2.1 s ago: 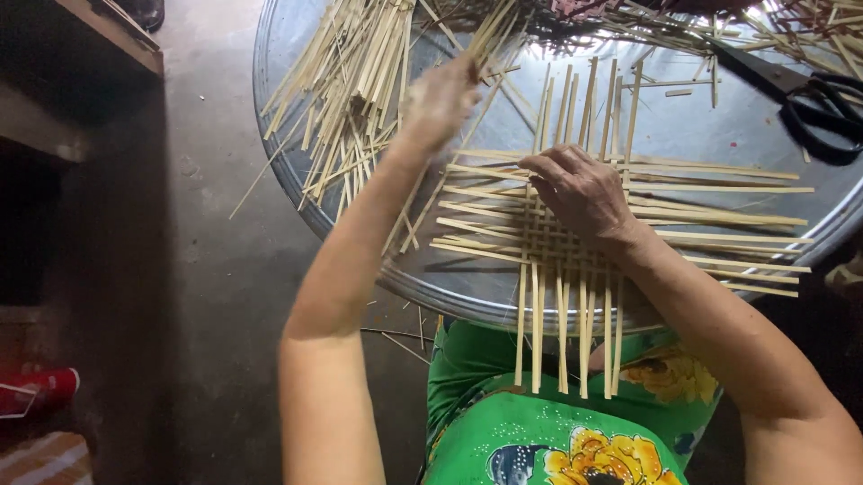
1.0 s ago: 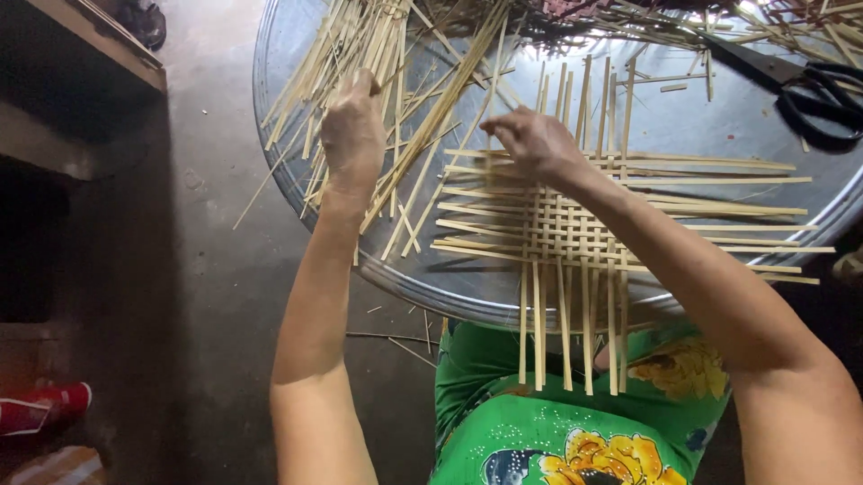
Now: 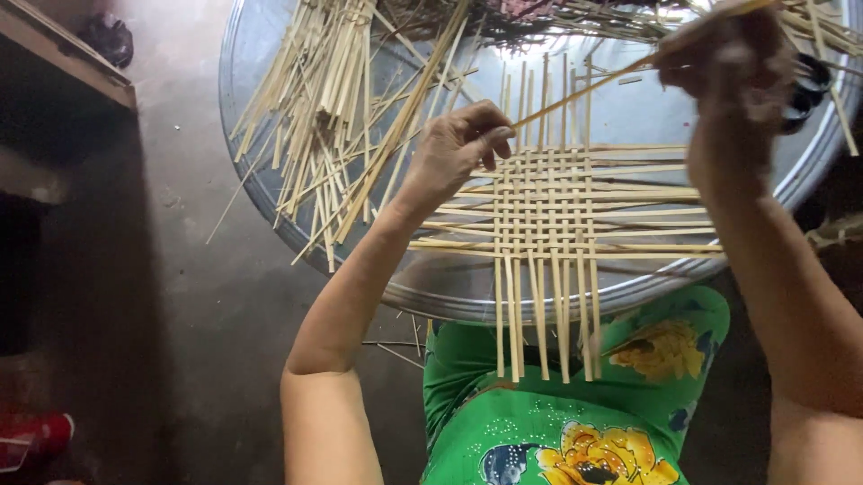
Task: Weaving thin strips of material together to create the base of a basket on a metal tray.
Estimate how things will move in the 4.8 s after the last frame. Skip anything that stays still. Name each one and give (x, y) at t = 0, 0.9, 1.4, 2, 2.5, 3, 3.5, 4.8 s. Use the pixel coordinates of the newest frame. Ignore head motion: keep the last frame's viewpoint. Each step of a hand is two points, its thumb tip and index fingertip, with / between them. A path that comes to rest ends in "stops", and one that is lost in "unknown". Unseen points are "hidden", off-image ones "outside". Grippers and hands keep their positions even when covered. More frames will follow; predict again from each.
woven bamboo basket base: (543, 205) (543, 205) (554, 225) (556, 231) (555, 228) (553, 230) (553, 234) (548, 229)
single long bamboo strip: (639, 65) (643, 142) (656, 174) (662, 180) (670, 182) (667, 176) (638, 146) (621, 168)
left hand: (509, 138)/(512, 139) (501, 70)/(513, 59) (521, 86)/(533, 69) (505, 91)/(509, 92) (510, 105)/(512, 102) (507, 134)/(511, 115) (505, 145)/(515, 122) (508, 174)/(501, 135)
right hand: (727, 37)/(693, 44) (634, 140)/(635, 136) (656, 174)/(651, 176) (657, 175)/(652, 176) (662, 174)/(654, 177) (648, 167)/(644, 166) (605, 138)/(593, 138) (575, 163)/(577, 155)

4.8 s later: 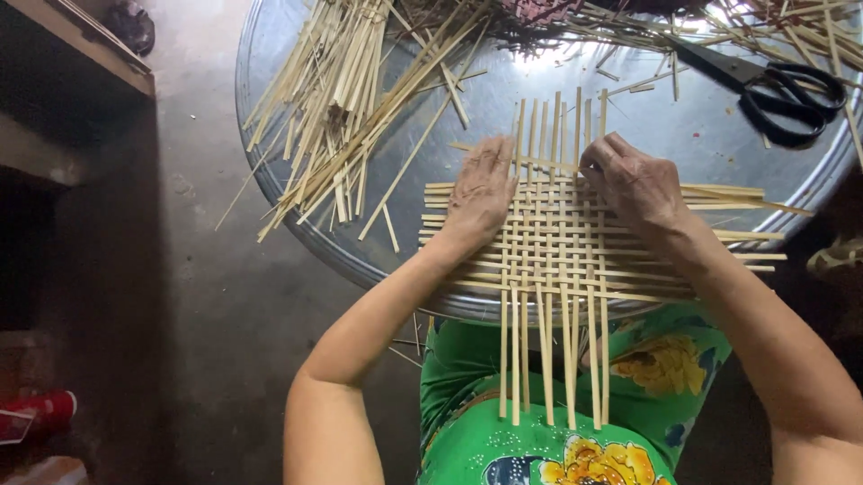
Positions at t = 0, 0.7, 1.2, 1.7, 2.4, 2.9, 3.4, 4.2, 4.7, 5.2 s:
single long bamboo strip: (631, 176) (617, 168) (602, 167) (601, 165) (601, 168) (613, 163) (584, 128) (531, 103) (525, 99) (515, 99)
left hand: (518, 178)/(512, 138) (518, 181)/(506, 165) (516, 181)/(505, 170) (520, 182)/(504, 173) (518, 181)/(508, 169) (548, 177)/(556, 154) (552, 156)/(554, 160) (528, 146)/(535, 148) (525, 145)/(533, 146) (519, 148)/(524, 142)
right hand: (585, 170)/(588, 161) (570, 164)/(572, 158) (563, 168)/(565, 163) (561, 170)/(561, 165) (568, 168)/(563, 166) (570, 166)/(568, 165) (588, 187)/(578, 193) (535, 103)/(552, 100) (529, 95)/(537, 90) (524, 96)/(531, 98)

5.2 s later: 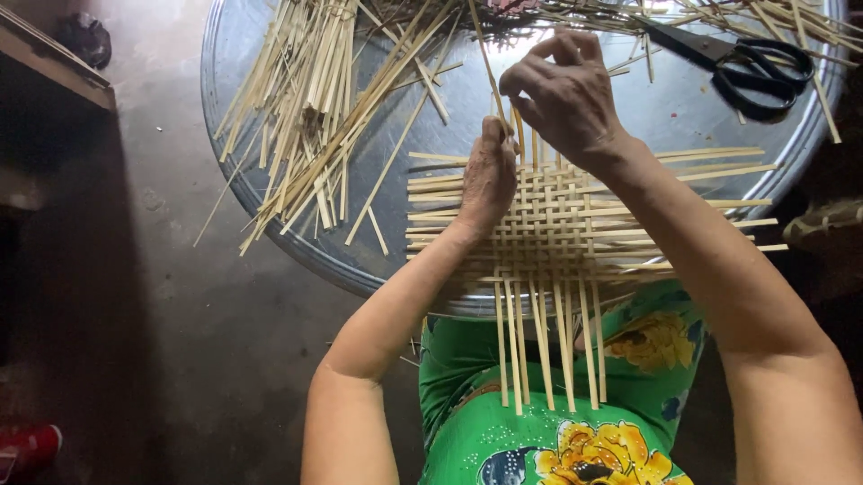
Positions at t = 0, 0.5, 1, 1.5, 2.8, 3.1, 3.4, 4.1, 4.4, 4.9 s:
single long bamboo strip: (495, 92) (531, 130) (575, 153) (586, 148) (577, 130) (567, 125) (563, 121) (547, 88) stops
left hand: (502, 142)/(506, 135) (518, 141)/(516, 148) (524, 151)/(529, 151) (512, 154)/(516, 143) (570, 132)/(569, 135) (566, 132)/(567, 133) (563, 129)/(564, 132) (552, 119)/(551, 128) stops
right hand: (504, 88)/(511, 90) (530, 130)/(532, 136) (542, 157)/(531, 163) (570, 140)/(563, 119) (572, 105)/(575, 103) (562, 110)/(569, 111) (569, 103)/(578, 95) (552, 107)/(562, 102) (562, 107)/(569, 62) (548, 114)/(563, 108)

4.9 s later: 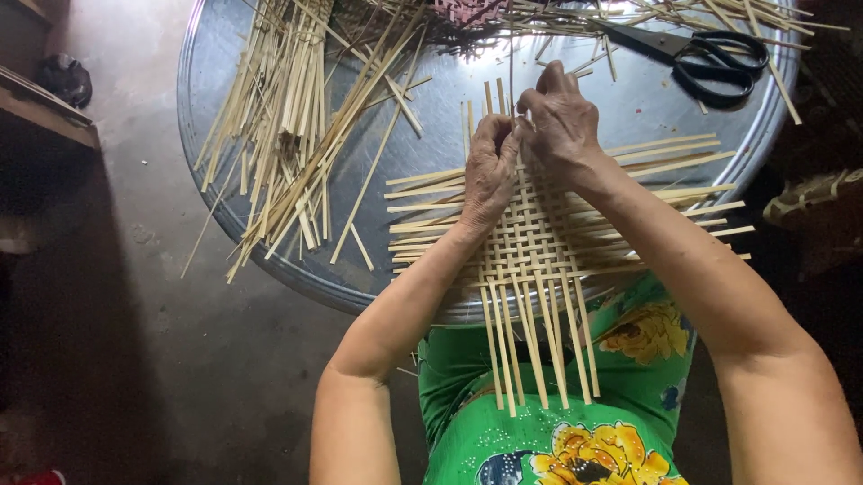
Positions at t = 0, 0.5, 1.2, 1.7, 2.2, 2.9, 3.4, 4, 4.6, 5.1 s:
single long bamboo strip: (512, 92) (486, 94) (547, 151) (560, 138) (525, 117) (551, 146) (545, 155) stops
left hand: (518, 128)/(520, 132) (508, 127)/(506, 131) (506, 136)/(511, 125) (559, 156)/(556, 147) (536, 132)/(536, 132) (534, 149)/(540, 143) (526, 142)/(530, 129) (517, 195)/(507, 156) (497, 185)/(501, 156) (497, 181)/(510, 157)
right hand: (516, 119)/(530, 113) (514, 118)/(525, 115) (550, 134)/(545, 127) (573, 159)/(568, 159) (533, 97)/(536, 84) (567, 132)/(570, 99) (544, 176)/(548, 158) (548, 177)/(534, 152) (549, 176)/(545, 150) (549, 177)/(537, 152)

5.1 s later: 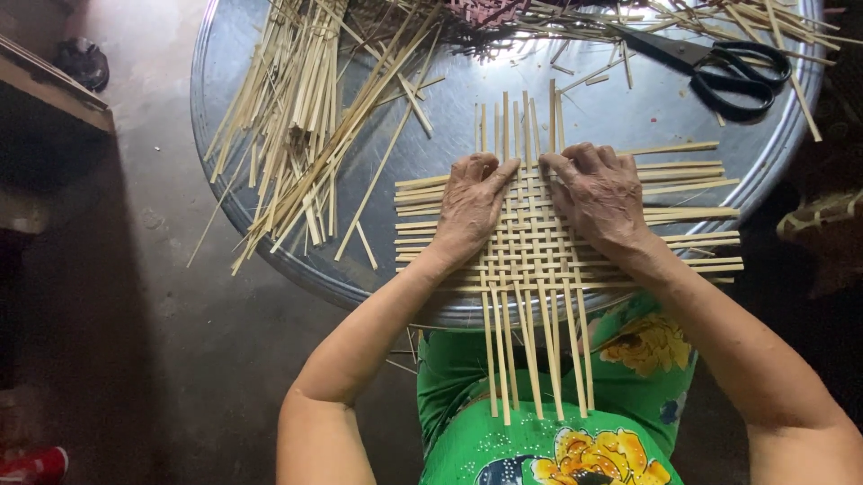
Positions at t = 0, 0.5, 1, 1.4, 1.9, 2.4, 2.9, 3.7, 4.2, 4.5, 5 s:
woven bamboo basket base: (529, 228) (527, 229) (526, 229) (527, 228) (525, 229) (525, 227) (527, 228) (502, 179) (509, 215) (514, 212) (511, 241)
left hand: (505, 186)/(519, 162) (502, 187)/(518, 166) (504, 185)/(516, 168) (504, 187)/(515, 169) (462, 181)/(469, 171) (472, 174)/(475, 162) (483, 152)/(477, 143) (407, 141)/(411, 138) (428, 267)/(433, 264) (423, 253)/(418, 258) (453, 212)/(460, 179)
right hand: (558, 184)/(546, 158) (557, 185)/(547, 163) (560, 186)/(548, 166) (560, 188)/(547, 166) (557, 182)/(547, 169) (566, 181)/(566, 155) (566, 182)/(565, 165) (582, 228)/(588, 194) (594, 197)/(586, 173) (629, 179)/(618, 152) (626, 232)/(605, 200)

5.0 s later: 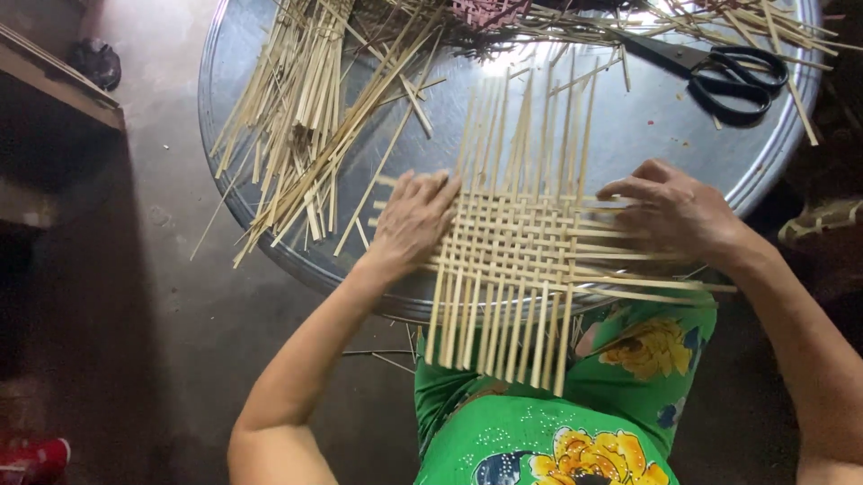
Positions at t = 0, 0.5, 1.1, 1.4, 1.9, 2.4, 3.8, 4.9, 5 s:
left hand: (452, 210)/(459, 178) (431, 231)/(430, 194) (466, 237)/(447, 184) (468, 239)/(447, 184) (468, 240)/(447, 184) (469, 238)/(450, 184) (509, 231)/(503, 183) (339, 139)/(342, 126) (366, 132)/(350, 130)
right hand: (622, 232)/(601, 200) (639, 130)/(631, 113) (542, 223)/(539, 172) (552, 210)/(565, 155) (555, 208)/(562, 155) (552, 211)/(547, 165) (501, 160)/(513, 152) (499, 157)/(502, 139) (500, 161)/(500, 143)

